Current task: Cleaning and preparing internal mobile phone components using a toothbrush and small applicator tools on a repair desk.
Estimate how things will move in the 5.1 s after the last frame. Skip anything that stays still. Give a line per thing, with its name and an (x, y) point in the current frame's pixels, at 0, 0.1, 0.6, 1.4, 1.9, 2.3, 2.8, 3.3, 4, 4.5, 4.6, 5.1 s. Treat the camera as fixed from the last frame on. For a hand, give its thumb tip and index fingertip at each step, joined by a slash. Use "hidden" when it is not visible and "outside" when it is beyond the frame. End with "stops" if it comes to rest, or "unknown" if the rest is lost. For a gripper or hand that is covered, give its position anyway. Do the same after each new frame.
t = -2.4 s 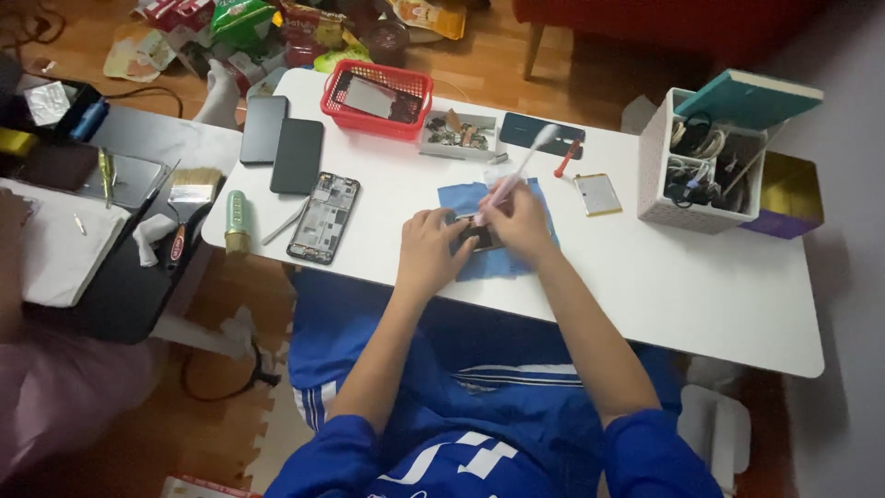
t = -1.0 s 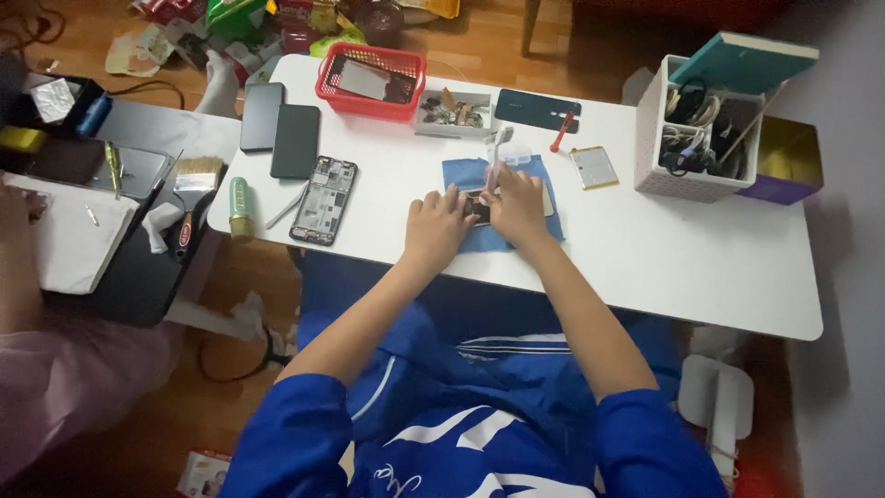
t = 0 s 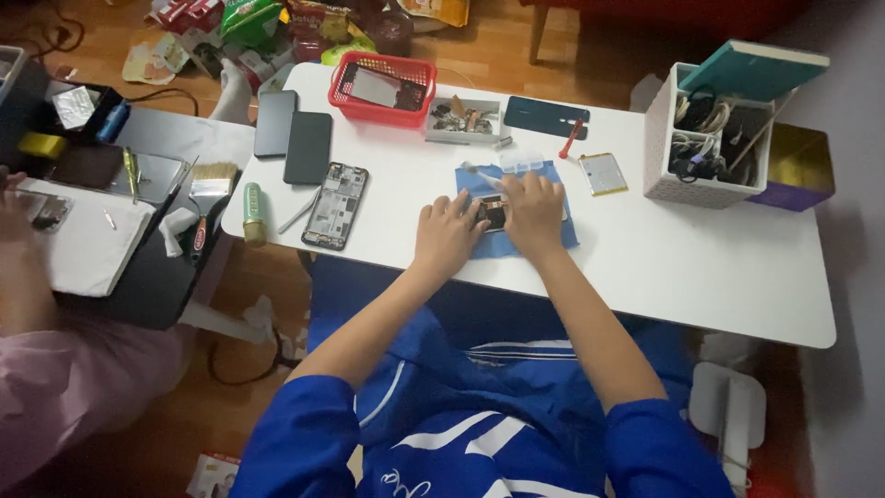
pink and white toothbrush: (495, 183) (513, 176) (520, 159) (527, 208) (465, 225) (434, 211) (443, 212) (452, 212) stops
phone screen panel with flex cable: (512, 210) (513, 210) (512, 209) (520, 208) (518, 210) (518, 210) (513, 210) (519, 208) (420, 80) (379, 84) stops
left hand: (486, 221)/(478, 204) (486, 221)/(478, 203) (480, 219)/(461, 193) (480, 220)/(461, 195) (470, 221)/(485, 208) (452, 200)/(443, 209) (494, 232)/(478, 197) (495, 235)/(483, 201) (395, 106)/(397, 109) (404, 108)/(390, 112) (411, 106)/(400, 114) (381, 112)/(400, 125)
right hand: (512, 192)/(507, 190) (534, 187)/(532, 184) (544, 186)/(538, 176) (555, 233)/(551, 232) (492, 251)/(493, 229) (540, 215)/(571, 193) (556, 208)/(573, 198) (567, 208)/(573, 197) (577, 201)/(578, 192) (575, 199)/(574, 191) (569, 200)/(568, 194) (564, 204)/(564, 196)

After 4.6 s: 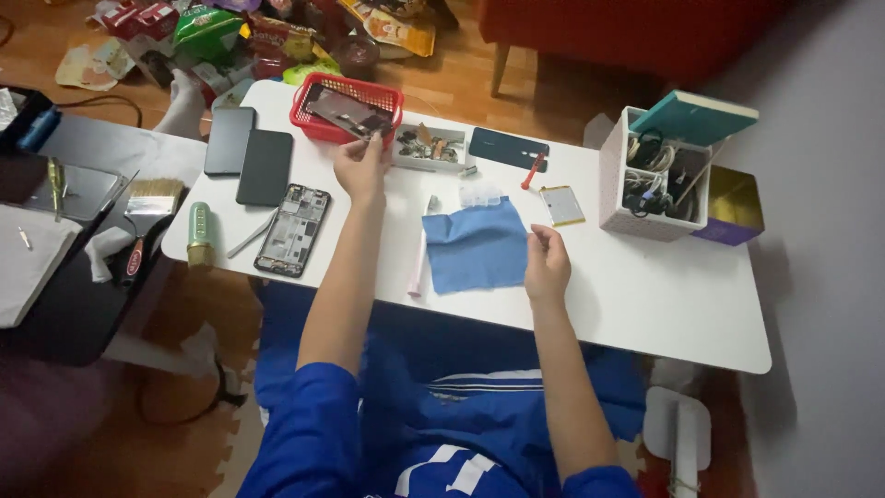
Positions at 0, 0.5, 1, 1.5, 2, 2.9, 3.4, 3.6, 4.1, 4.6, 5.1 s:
pink and white toothbrush: (422, 249) (422, 249) (422, 249) (422, 249) (422, 249) (422, 249) (430, 258) (434, 264) (460, 236) (439, 262) (451, 258)
phone chassis with exposed internals: (292, 230) (292, 230) (292, 230) (292, 230) (292, 230) (291, 231) (338, 265) (340, 269) (364, 251) (377, 253) (445, 251)
blue cleaning cloth: (476, 245) (476, 245) (476, 245) (476, 245) (476, 245) (476, 245) (467, 265) (471, 266) (478, 266) (462, 277) (452, 286)
left hand: (378, 135)/(367, 141) (347, 139)/(366, 153) (364, 136)/(374, 145) (367, 131)/(374, 138) (388, 139)/(386, 132) (333, 286)/(306, 254) (325, 296)/(338, 290) (323, 298)/(338, 294) (350, 279)/(357, 276) (364, 280)/(368, 277) (433, 257)/(431, 248)
right hand: (534, 235)/(533, 228) (529, 238)/(529, 230) (527, 239)/(528, 232) (525, 240)/(525, 234) (524, 243)/(524, 236) (420, 304)/(418, 265) (397, 311)/(406, 281) (406, 303)/(415, 291) (474, 266)/(474, 235) (453, 287)/(463, 234) (471, 273)/(482, 231)

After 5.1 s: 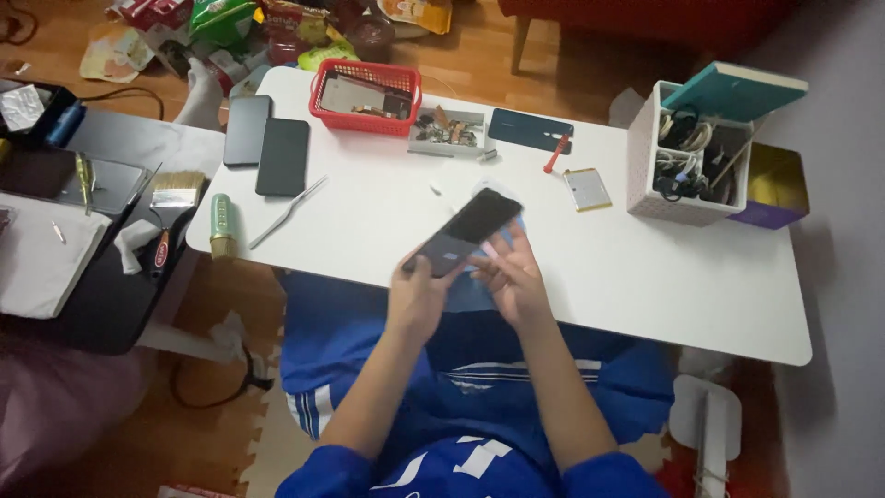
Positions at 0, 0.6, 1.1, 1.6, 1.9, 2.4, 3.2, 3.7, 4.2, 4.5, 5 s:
pink and white toothbrush: (470, 242) (534, 260) (525, 262) (519, 256) (516, 264) (516, 247) (536, 233) (521, 250) (511, 259) (510, 257) (563, 251)
phone chassis with exposed internals: (463, 234) (452, 230) (476, 254) (428, 242) (466, 257) (459, 248) (475, 251) (470, 245) (473, 242) (471, 241) (472, 234)
blue cleaning cloth: (472, 270) (487, 261) (489, 265) (475, 259) stops
left hand: (451, 240)/(449, 231) (424, 232)/(434, 220) (446, 249)/(462, 241) (414, 258)/(408, 252) (467, 275)/(475, 269) (448, 286)/(463, 259) (473, 274)/(480, 270) (425, 251)/(449, 227) (451, 271)/(441, 227) (446, 267)/(436, 224) (441, 255)/(437, 208)
right hand: (491, 256)/(501, 213) (525, 299)/(535, 261) (532, 303)/(540, 268) (515, 305)/(514, 268) (521, 302)/(516, 266) (536, 281)/(534, 247) (551, 273)/(546, 250) (544, 278)/(540, 256) (534, 284)/(528, 267) (541, 283)/(537, 259) (559, 276)/(557, 248)

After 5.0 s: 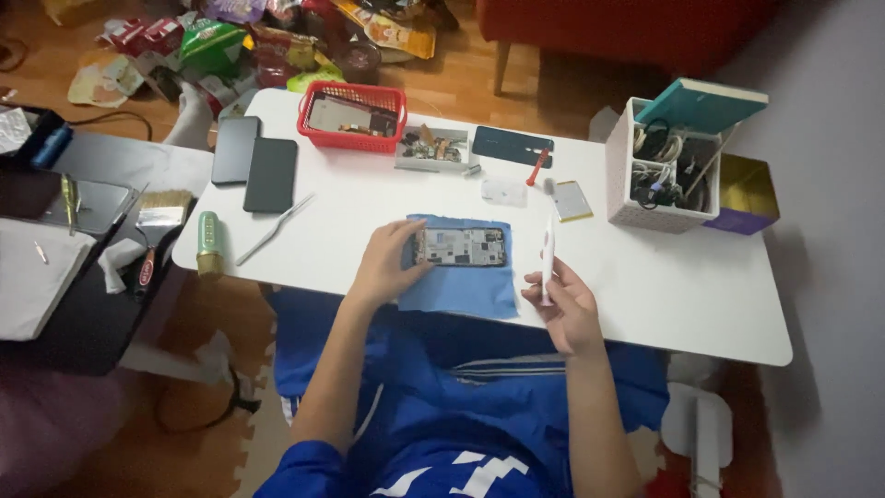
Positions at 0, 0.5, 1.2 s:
pink and white toothbrush: (549, 260) (559, 247) (590, 246)
right hand: (546, 284)/(544, 257) (552, 283)/(545, 256) (578, 267)/(558, 248)

